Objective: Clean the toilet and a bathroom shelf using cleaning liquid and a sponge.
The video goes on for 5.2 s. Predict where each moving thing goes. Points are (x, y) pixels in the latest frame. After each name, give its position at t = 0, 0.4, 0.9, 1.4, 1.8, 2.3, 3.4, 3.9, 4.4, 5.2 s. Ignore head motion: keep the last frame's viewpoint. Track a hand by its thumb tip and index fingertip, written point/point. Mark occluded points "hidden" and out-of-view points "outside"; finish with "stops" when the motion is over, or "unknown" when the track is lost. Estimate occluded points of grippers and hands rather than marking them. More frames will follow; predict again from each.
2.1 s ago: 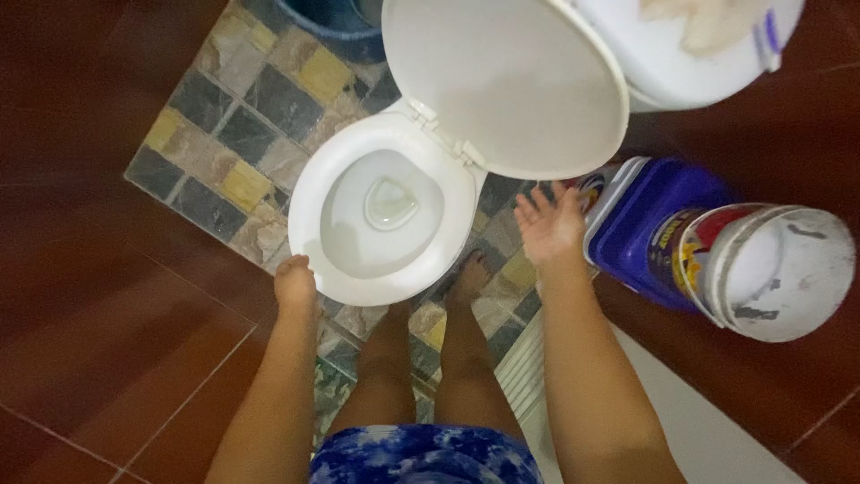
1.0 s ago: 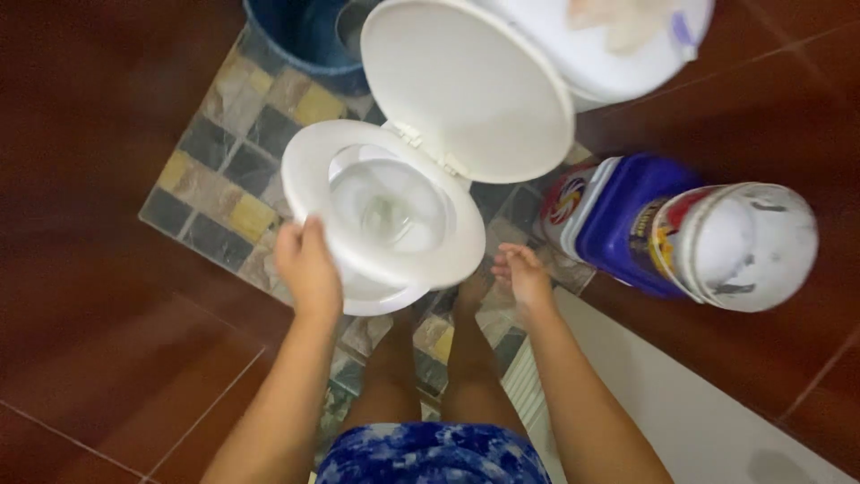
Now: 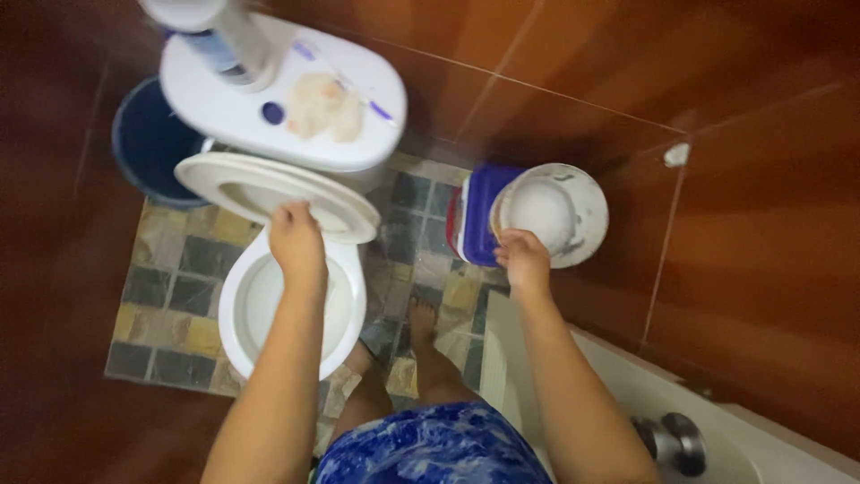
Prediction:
white paint bucket with colorful label: (551, 215) (549, 221) (522, 243) (389, 319) (350, 316) (315, 312) (361, 341) (358, 288) (296, 307) (478, 260)
left hand: (298, 201)/(310, 208) (406, 286)/(411, 289) (380, 318)/(386, 322) (257, 407)/(266, 404) (210, 455)/(221, 452) (186, 472)/(195, 464) (198, 459)/(208, 448) (199, 448)/(206, 440) (190, 443)/(200, 432) (336, 322)/(345, 321)
right hand: (512, 236)/(504, 234) (546, 260)/(571, 254) (535, 279)/(557, 262) (416, 336)/(412, 293) (366, 316)/(358, 286) (305, 317)/(305, 279) (353, 339)/(351, 299) (346, 279)/(355, 249) (276, 314)/(299, 277) (491, 314)/(505, 299)

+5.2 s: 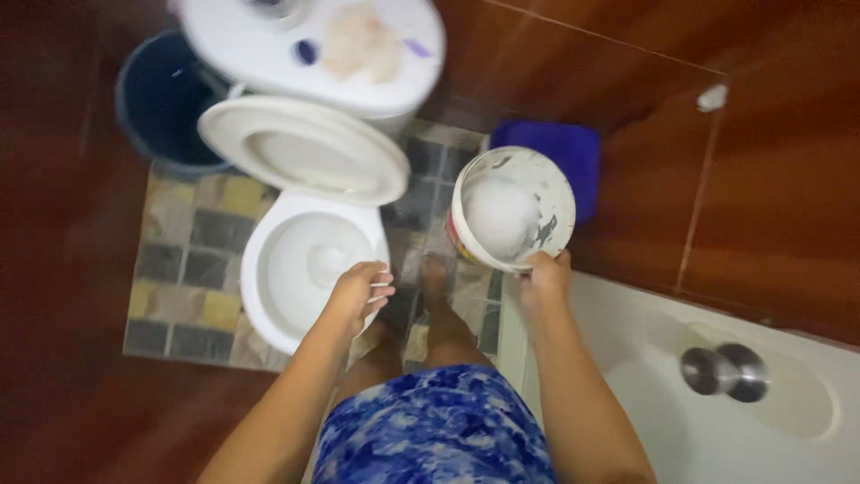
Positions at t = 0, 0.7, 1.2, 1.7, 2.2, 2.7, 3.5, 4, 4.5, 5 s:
white paint bucket with colorful label: (512, 208) (575, 171) (596, 158) stops
white cleaner bottle with blue label: hidden outside outside outside outside (273, 175) (354, 340) (369, 316) (368, 311) (348, 324)
left hand: (380, 267)/(387, 268) (493, 159)/(495, 166) (394, 179)/(408, 180) outside outside (204, 201)/(178, 127) (318, 330)/(328, 328) (337, 302)/(350, 307) (335, 296)/(351, 303) (311, 319)/(332, 312)
right hand: (532, 257)/(545, 243) (573, 200)/(583, 195) (544, 163)/(542, 157) outside outside (239, 166)/(193, 90) (318, 348)/(324, 321) (334, 314)/(347, 310) (331, 305)/(344, 298) (305, 320)/(326, 307)

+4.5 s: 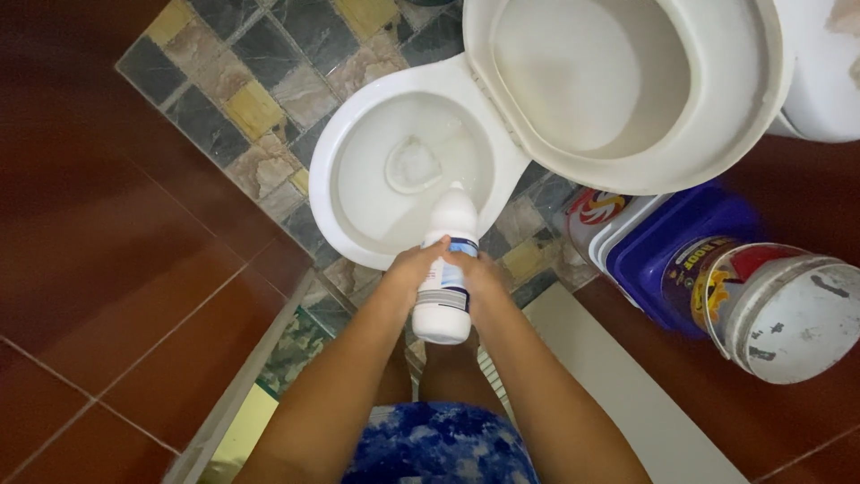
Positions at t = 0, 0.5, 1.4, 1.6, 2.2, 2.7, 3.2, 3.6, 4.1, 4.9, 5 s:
white cleaner bottle with blue label: (447, 266) (415, 261) (444, 254) (459, 260) (459, 270) (447, 266) (445, 202) (479, 186) (458, 217) (468, 251) (467, 248)
left hand: (447, 239)/(448, 253) (397, 238)/(417, 244) (432, 226)/(429, 245) (456, 228)/(449, 244) (463, 246)/(455, 257) (419, 279)/(430, 288) (361, 293)/(369, 289) (380, 308)/(389, 304) (391, 301)/(400, 297) (444, 234)/(452, 244) (446, 234)/(452, 250)
right hand: (447, 253)/(453, 248) (403, 246)/(426, 241) (437, 238)/(444, 241) (455, 243)/(455, 248) (463, 258)/(454, 260) (437, 293)/(445, 234) (424, 221)/(411, 205) (448, 220)/(435, 209) (446, 241)/(449, 201) (451, 241)/(453, 246) (454, 240)/(455, 244)

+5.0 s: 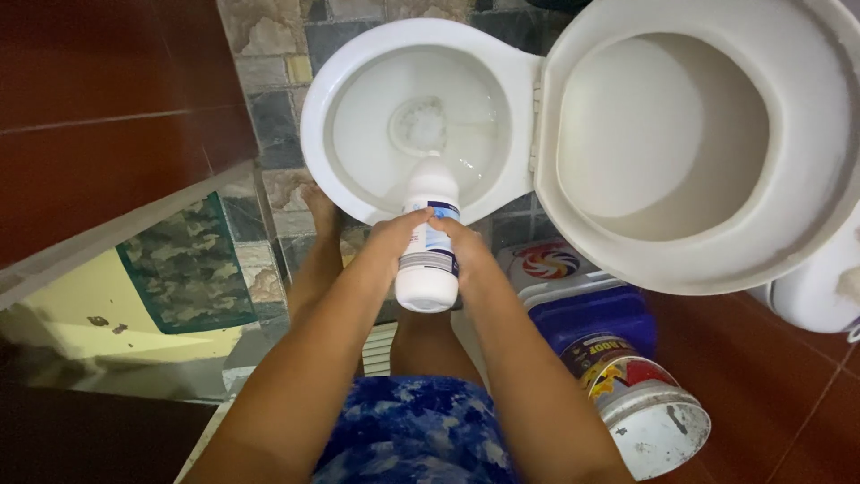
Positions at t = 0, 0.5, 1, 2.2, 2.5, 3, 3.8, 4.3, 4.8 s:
white cleaner bottle with blue label: (430, 235) (447, 235) (408, 216) (461, 85) (452, 79) (438, 103) (425, 43) (415, 68) (423, 79)
left hand: (428, 212)/(420, 230) (464, 209)/(450, 228) (439, 194)/(422, 209) (490, 88)/(453, 86) (490, 92)/(455, 92) (469, 114)/(440, 103) (444, 59)/(419, 43) (434, 83)/(415, 58) (443, 86)/(419, 63)
right hand: (432, 221)/(428, 226) (462, 222)/(448, 219) (432, 201)/(416, 197) (497, 93)/(477, 82) (485, 97)/(469, 79) (463, 121)/(453, 101) (441, 66)/(431, 48) (430, 90)/(417, 74) (443, 96)/(428, 81)

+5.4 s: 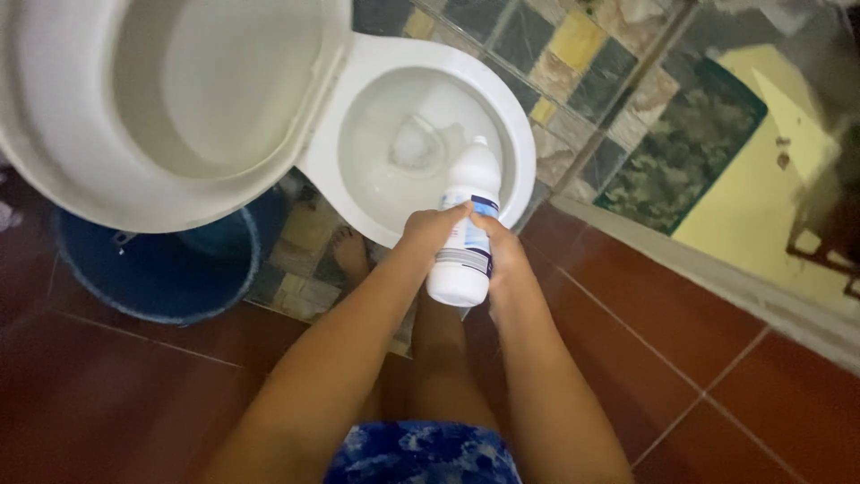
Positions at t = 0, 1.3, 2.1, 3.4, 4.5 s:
white cleaner bottle with blue label: (468, 226) (466, 267) (489, 247) (368, 258) (457, 337)
left hand: (470, 203)/(460, 222) (475, 249)/(454, 261) (497, 226)/(480, 241) (353, 241)/(372, 250) (450, 310)/(455, 323)
right hand: (471, 212)/(463, 216) (477, 257)/(466, 256) (499, 237)/(487, 236) (366, 247)/(368, 250) (457, 322)/(449, 327)

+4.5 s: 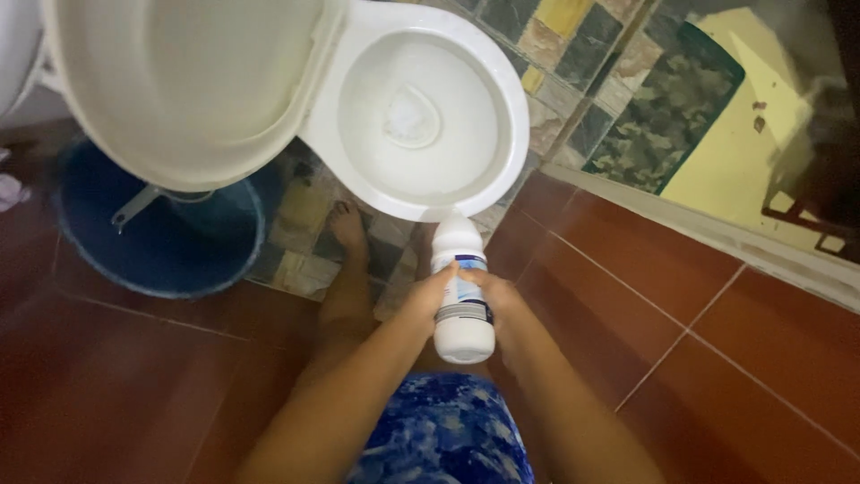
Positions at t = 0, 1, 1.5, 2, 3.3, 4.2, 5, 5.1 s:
white cleaner bottle with blue label: (461, 288) (501, 287) (457, 304) (396, 294) (488, 153) (443, 141) (464, 159) (470, 159)
left hand: (452, 264)/(457, 278) (499, 262)/(496, 279) (453, 278)/(457, 290) (386, 270)/(390, 284) (317, 215)/(312, 231) (306, 211)/(301, 217) stops
right hand: (462, 270)/(454, 278) (510, 272)/(500, 279) (467, 289)/(452, 297) (395, 279)/(389, 283) (481, 167)/(514, 138) (445, 165)/(459, 132) (463, 183)/(483, 152) (466, 184)/(486, 155)

